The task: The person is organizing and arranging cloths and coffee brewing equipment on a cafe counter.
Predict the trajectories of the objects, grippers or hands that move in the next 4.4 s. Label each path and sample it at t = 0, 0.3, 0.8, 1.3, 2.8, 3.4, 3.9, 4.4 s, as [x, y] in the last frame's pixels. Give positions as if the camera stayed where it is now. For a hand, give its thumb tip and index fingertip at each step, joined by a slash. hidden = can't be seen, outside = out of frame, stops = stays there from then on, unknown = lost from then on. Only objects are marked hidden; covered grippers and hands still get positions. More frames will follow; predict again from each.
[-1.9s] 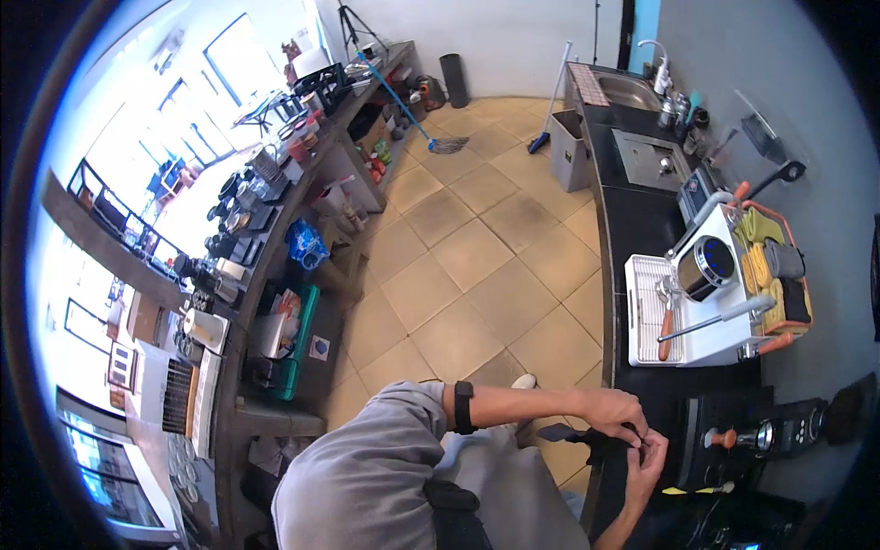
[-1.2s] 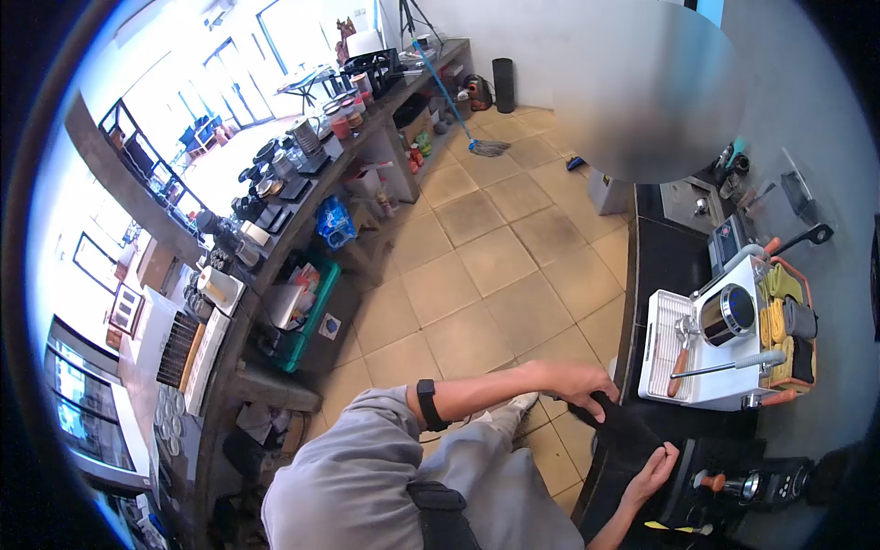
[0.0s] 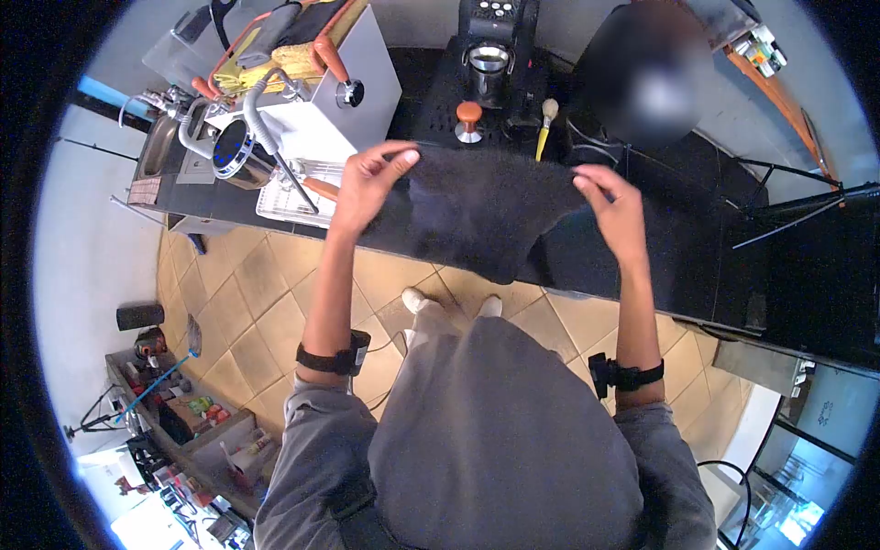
black cloth: [488, 206] [488, 177] [495, 193] [498, 213] [493, 229] [480, 256] [493, 249] [498, 211]
left hand: [415, 157]/[417, 149] [382, 149]/[385, 138] [424, 134]/[425, 132] [447, 243]/[448, 234] [433, 248]/[431, 243] [403, 205]/[403, 207] [432, 217]/[431, 215] [437, 150]/[440, 150]
right hand: [579, 182]/[577, 172] [608, 176]/[605, 162] [583, 151]/[581, 144] [555, 240]/[554, 234] [563, 233]/[563, 229] [582, 209]/[572, 205] [561, 227]/[559, 222] [589, 168]/[587, 163]

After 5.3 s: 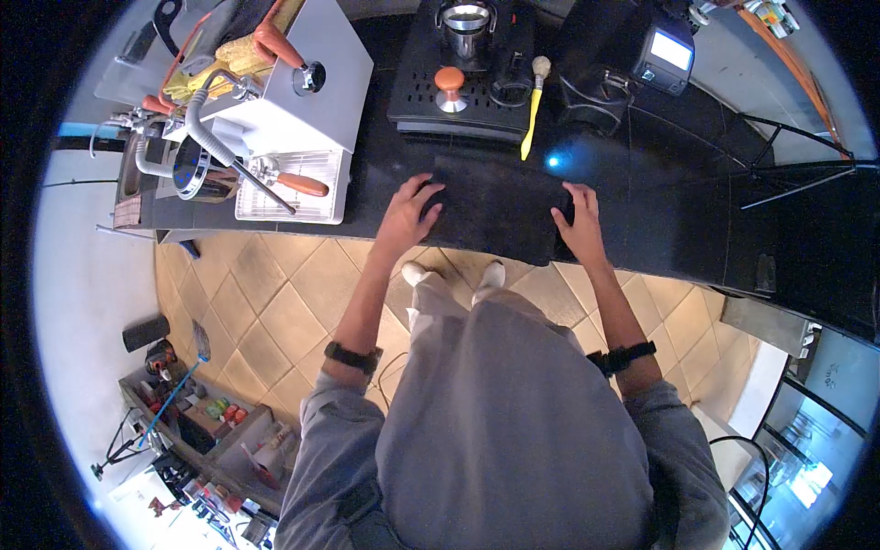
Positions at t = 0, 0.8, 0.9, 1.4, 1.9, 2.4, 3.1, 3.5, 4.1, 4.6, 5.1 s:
black cloth: [495, 209] [499, 211] [499, 211] [500, 211] [500, 211] [497, 211] [449, 197] [454, 199] [455, 209] [463, 223] [443, 234]
left hand: [438, 209]/[440, 186] [504, 205]/[503, 170] [506, 203]/[504, 168] [506, 202]/[503, 170] [505, 201]/[501, 169] [485, 208]/[479, 174] [425, 199]/[424, 179] [433, 213]/[415, 193] [433, 235]/[416, 210] [458, 246]/[456, 221] [437, 253]/[421, 229]
right hand: [553, 213]/[565, 186] [542, 201]/[558, 181] [542, 201]/[558, 181] [542, 201]/[556, 182] [541, 201]/[557, 183] [540, 196]/[556, 186] [463, 176]/[477, 148] [485, 194]/[484, 169] [471, 182]/[485, 151] [483, 212]/[476, 204] [471, 264]/[460, 247]

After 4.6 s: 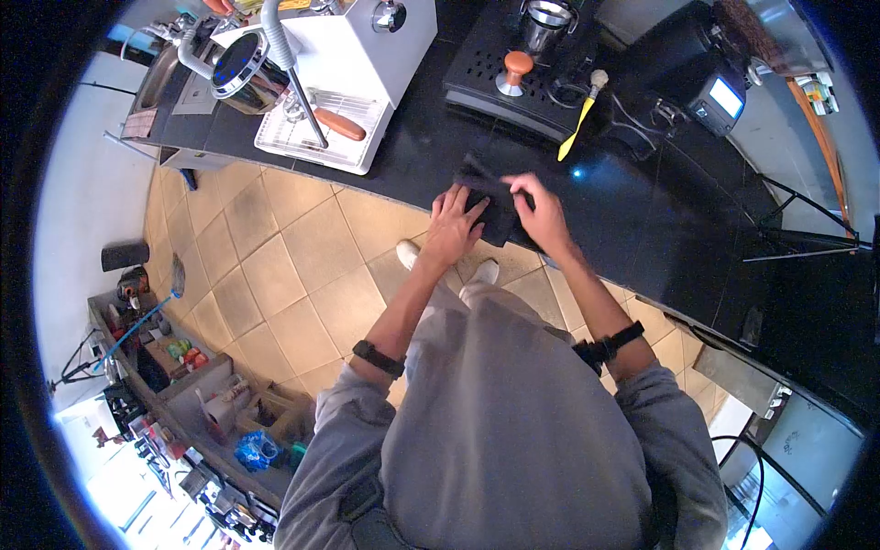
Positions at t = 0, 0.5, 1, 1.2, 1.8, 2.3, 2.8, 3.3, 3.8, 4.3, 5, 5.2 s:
black cloth: [492, 203] [470, 210] [475, 219] [461, 184] outside outside outside outside outside outside outside outside
left hand: [480, 226]/[484, 201] [457, 229]/[448, 200] [452, 233]/[445, 218] [369, 199]/[383, 205] [180, 119]/[188, 124] [181, 95]/[189, 98] [184, 96]/[192, 99] [184, 101]/[192, 105] [189, 97]/[195, 101] [191, 93]/[196, 97] [187, 90]/[194, 97] [174, 94]/[180, 101]
right hand: [516, 197]/[512, 187] [493, 245]/[487, 226] [479, 222]/[487, 202] [464, 189]/[458, 136] unknown

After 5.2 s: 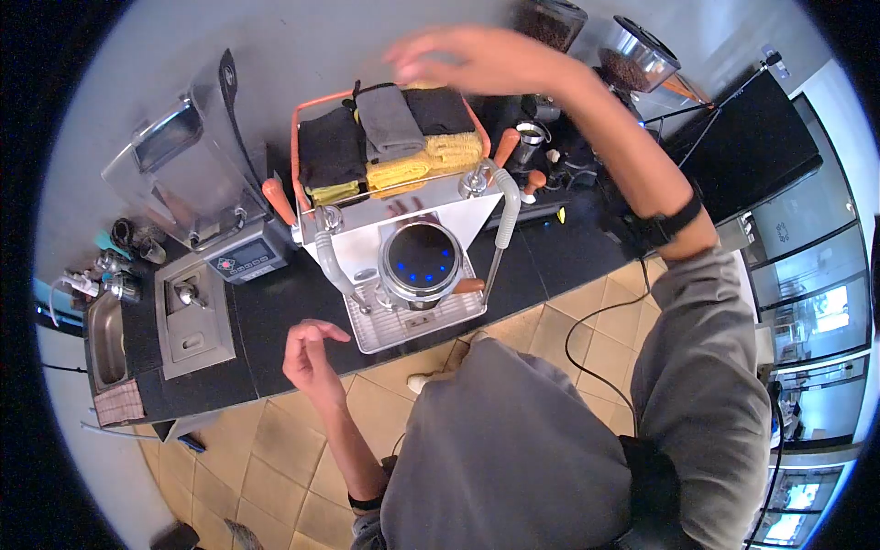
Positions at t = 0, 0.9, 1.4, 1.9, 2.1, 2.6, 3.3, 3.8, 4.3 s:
left hand: [311, 328]/[327, 332] [569, 291]/[566, 306] [552, 187]/[545, 167] [547, 181]/[542, 165] [548, 183]/[543, 164] [548, 265]/[540, 246] [542, 350]/[538, 353] [549, 476]/[552, 476] [578, 490]/[578, 487]
right hand: [410, 83]/[395, 75] [573, 236]/[574, 222] [565, 169]/[567, 156] [555, 168]/[556, 161] [556, 171]/[556, 160] [556, 167]/[555, 155] [568, 218]/[570, 224] [528, 362]/[533, 355] [473, 430]/[475, 426]

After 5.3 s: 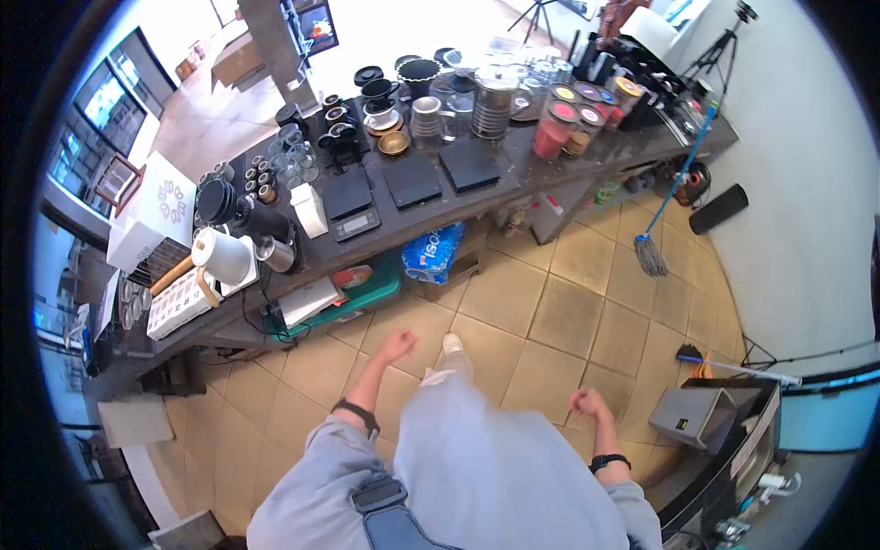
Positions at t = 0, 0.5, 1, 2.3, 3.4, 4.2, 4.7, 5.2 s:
left hand: [416, 336]/[416, 341] [455, 181]/[447, 168] [459, 176]/[439, 168] [558, 117]/[567, 104] [567, 120]/[565, 117] stops
right hand: [576, 399]/[570, 402] [521, 191]/[520, 186] [493, 168]/[493, 167] [592, 126]/[594, 119] [593, 128]/[594, 124] [613, 102]/[610, 95] stops

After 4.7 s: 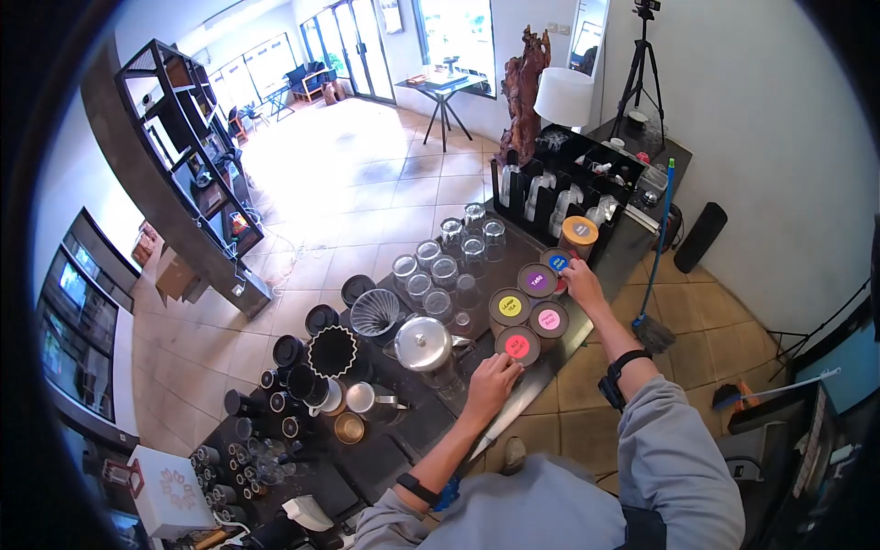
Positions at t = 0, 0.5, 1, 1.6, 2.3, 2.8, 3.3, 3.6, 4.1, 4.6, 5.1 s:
left hand: [522, 373]/[517, 370] [522, 372]/[517, 368] [464, 443]/[469, 436] outside outside outside outside outside outside outside outside
right hand: [564, 278]/[563, 275] [566, 277]/[562, 273] [596, 367]/[594, 367] [527, 479]/[529, 482] [488, 545]/[491, 546] outside outside outside outside outside outside

